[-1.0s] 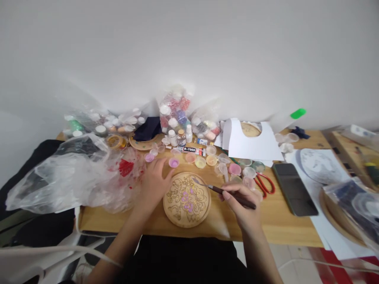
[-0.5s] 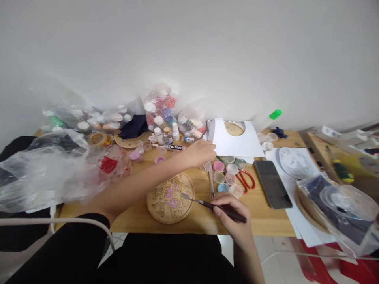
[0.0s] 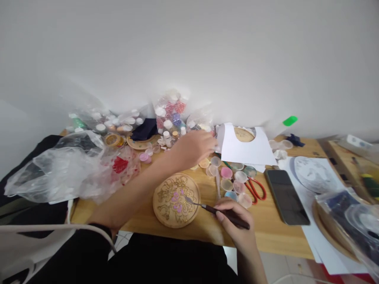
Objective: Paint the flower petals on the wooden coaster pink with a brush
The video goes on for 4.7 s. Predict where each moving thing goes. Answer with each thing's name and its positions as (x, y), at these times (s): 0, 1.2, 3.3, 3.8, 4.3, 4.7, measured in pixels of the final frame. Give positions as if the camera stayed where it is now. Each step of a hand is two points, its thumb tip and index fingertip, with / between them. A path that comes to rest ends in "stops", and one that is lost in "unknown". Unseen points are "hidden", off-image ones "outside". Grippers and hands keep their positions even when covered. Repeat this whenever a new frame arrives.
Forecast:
palette knife with dark wooden handle: (217, 212) (205, 208) stops
clear plastic dropper: (214, 142) (147, 139) hidden hidden hidden (152, 150)
left hand: (214, 149)/(214, 150) (145, 133)/(146, 133) unknown
right hand: (216, 210)/(216, 213) (204, 206)/(203, 208) stops

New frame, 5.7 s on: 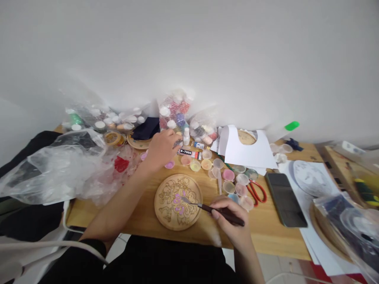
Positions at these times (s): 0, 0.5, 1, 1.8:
palette knife with dark wooden handle: (213, 211) (210, 210) (211, 203) (192, 196)
small plastic cup of pink paint: (169, 165) (169, 164) (168, 163) (158, 172)
left hand: (177, 145)/(180, 141) (169, 168)/(166, 165) (170, 167)/(168, 161) (169, 175)/(161, 168)
right hand: (212, 208)/(211, 211) (209, 208)/(208, 210) (211, 202)/(210, 202) (187, 186)/(182, 195)

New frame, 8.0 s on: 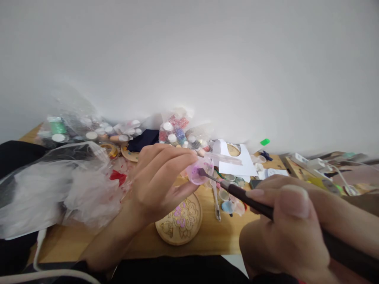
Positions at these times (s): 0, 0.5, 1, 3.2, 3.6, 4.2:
palette knife with dark wooden handle: hidden (255, 190) (261, 190) (259, 193) (250, 192) (249, 205)
clear plastic dropper: (217, 157) (214, 155) (217, 157) (206, 149) (201, 145) (198, 142)

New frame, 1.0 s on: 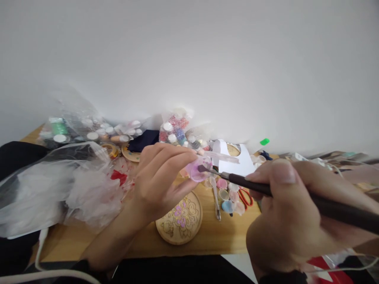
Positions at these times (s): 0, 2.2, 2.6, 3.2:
palette knife with dark wooden handle: (258, 187) (255, 189) (247, 189) (245, 202)
clear plastic dropper: (216, 155) (205, 148) (200, 144) (197, 141)
right hand: (270, 162)/(249, 184) (280, 167)/(249, 185) (243, 169)/(236, 193) (235, 185)/(233, 207)

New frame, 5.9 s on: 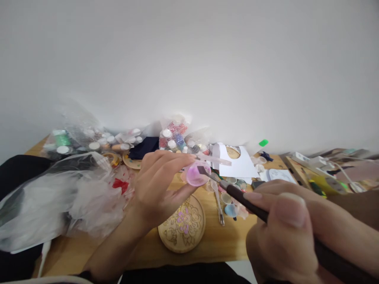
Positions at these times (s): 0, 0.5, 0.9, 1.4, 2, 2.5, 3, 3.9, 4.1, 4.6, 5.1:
palette knife with dark wooden handle: hidden (250, 193) (245, 189) (249, 193) (220, 206) (212, 204) (214, 213) (209, 212) stops
small plastic cup of pink paint: (198, 174) (196, 171) (197, 171) (199, 173) (184, 192) (180, 193) (171, 187) (167, 186) stops
clear plastic dropper: (210, 159) (206, 155) (203, 152) (205, 155) (187, 181) (187, 182) (174, 178) (169, 176) stops
left hand: (202, 173)/(197, 163) (196, 169)/(197, 161) (200, 171)/(195, 160) (203, 176)/(197, 166) (183, 196)/(183, 188) (180, 196)/(179, 190) (171, 192)/(170, 184) (166, 191)/(167, 184) stops

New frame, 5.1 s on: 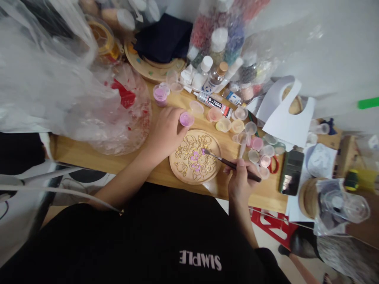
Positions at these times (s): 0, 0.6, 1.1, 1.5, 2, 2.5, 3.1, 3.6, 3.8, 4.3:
palette knife with dark wooden handle: (230, 163) (230, 166) (231, 167) (231, 167) (231, 168) (229, 168) (228, 169) (239, 170) (238, 170) (234, 173)
right hand: (240, 159)/(231, 166) (239, 159)/(229, 166) (239, 160)/(230, 167) (238, 161)/(229, 168) (236, 162)/(227, 168) (234, 162)/(226, 170) (233, 164)/(224, 170) (246, 162)/(237, 170) (244, 163)/(235, 171) (236, 168)/(230, 174)

